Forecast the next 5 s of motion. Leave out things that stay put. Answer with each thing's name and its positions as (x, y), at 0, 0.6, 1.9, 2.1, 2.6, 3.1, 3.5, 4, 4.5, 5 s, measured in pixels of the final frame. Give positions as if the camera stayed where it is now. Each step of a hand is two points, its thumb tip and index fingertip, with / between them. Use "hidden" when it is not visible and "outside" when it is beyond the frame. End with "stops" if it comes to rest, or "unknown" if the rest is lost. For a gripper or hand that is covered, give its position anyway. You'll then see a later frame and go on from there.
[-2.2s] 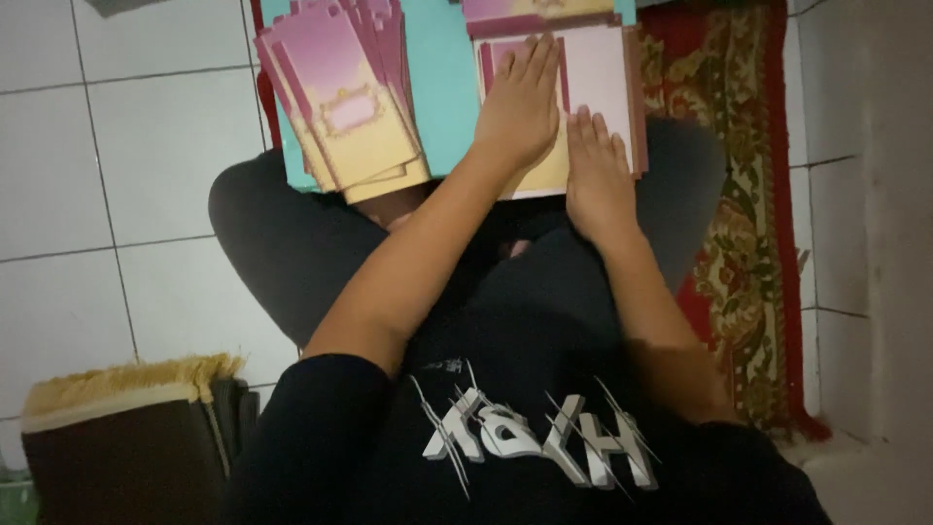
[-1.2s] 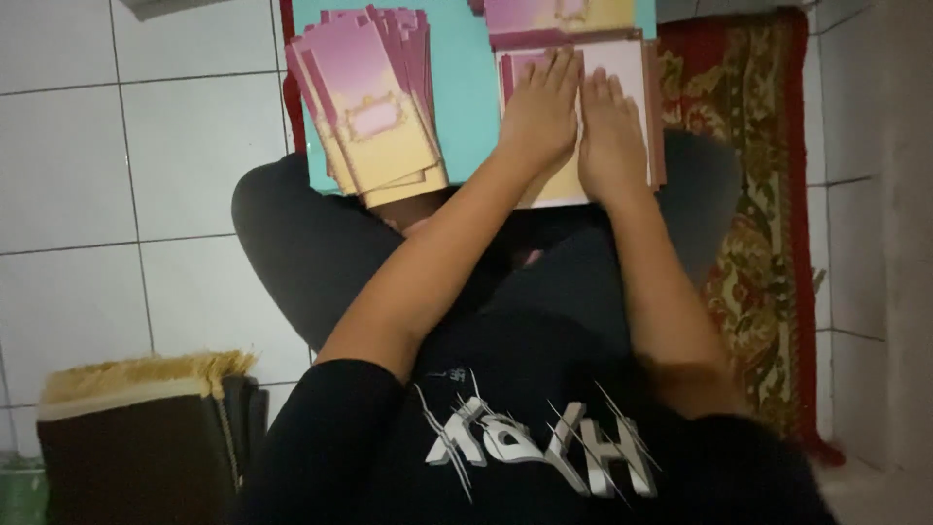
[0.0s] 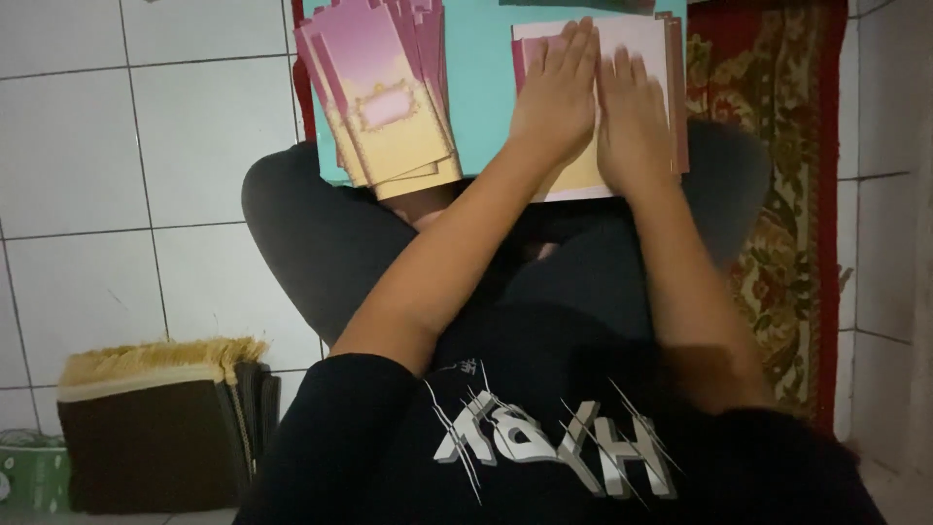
pink and yellow invitation card: (558, 112) (568, 105) (384, 90) stops
pink and yellow invitation card: hidden hidden (600, 110) (602, 114) (562, 121) (554, 123) (555, 115) (549, 115) (553, 111) (563, 104)
left hand: (591, 86)/(589, 32) (600, 98)/(601, 47) (588, 158)/(602, 111) (597, 159)/(611, 109) (590, 112)/(585, 48) (586, 118)/(587, 65) (591, 114)/(591, 64) (590, 116)/(591, 66) (584, 103)/(586, 51) (604, 85)/(599, 26)
right hand: (607, 110)/(610, 58) (609, 89)/(614, 39) (633, 131)/(704, 108) (651, 142)/(710, 109) (593, 163)/(589, 135) (598, 124)/(602, 74) (595, 113)/(612, 64) (590, 122)/(604, 78) (597, 123)/(605, 79) (614, 154)/(615, 107)

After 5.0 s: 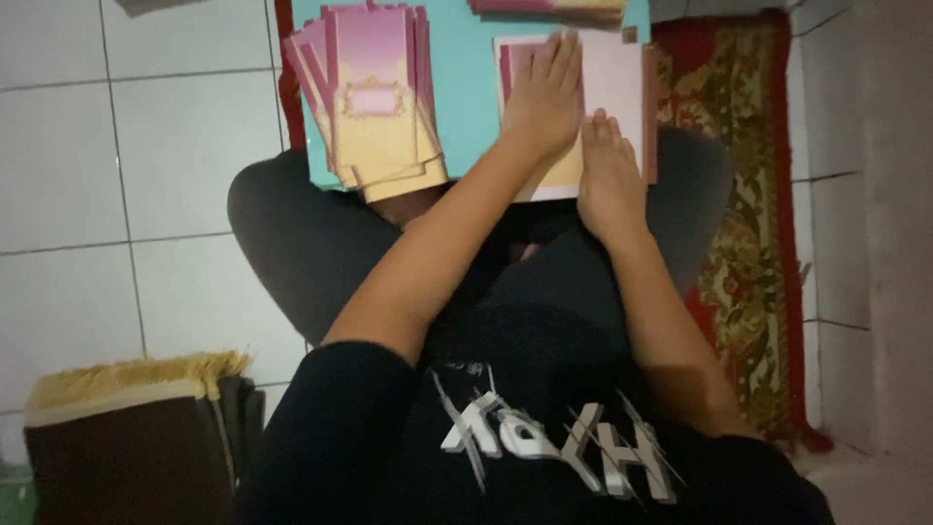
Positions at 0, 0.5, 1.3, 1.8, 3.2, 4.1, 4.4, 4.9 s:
pink and yellow invitation card: (541, 115) (544, 101) (443, 136) (363, 97) stops
pink and yellow invitation card: hidden hidden (574, 117) (574, 117) (542, 131) (510, 145) (512, 140) (516, 147)
left hand: (580, 99)/(573, 43) (583, 79)/(578, 14) (449, 234)/(471, 140) (496, 169)/(498, 123) (556, 130)/(544, 73) (537, 134)/(538, 89) (537, 135)/(542, 85) (542, 146)/(551, 97)
right hand: (591, 163)/(591, 119) (591, 153)/(596, 110) (608, 131)/(617, 92) (624, 141)/(661, 116) (576, 170)/(574, 143) (572, 191)/(558, 144) (559, 126)/(544, 84) (563, 145)/(555, 104)

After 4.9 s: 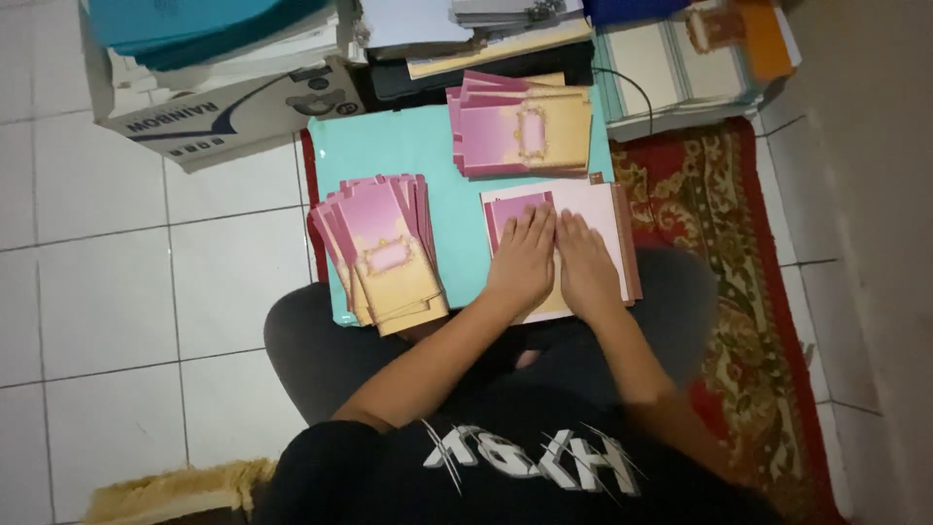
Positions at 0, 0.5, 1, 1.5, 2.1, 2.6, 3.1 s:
pink and yellow invitation card: (525, 255) (529, 233) stops
left hand: (548, 254)/(554, 211) (555, 235)/(560, 196) (552, 226)/(554, 187) (560, 233)/(564, 196) (562, 236)/(560, 196) (562, 220)/(560, 182) (558, 287)/(570, 228)
right hand: (568, 252)/(557, 218) (569, 227)/(566, 193) (565, 221)/(559, 186) (574, 239)/(567, 205) (570, 233)/(567, 192) (572, 245)/(568, 211) (580, 228)/(572, 186)

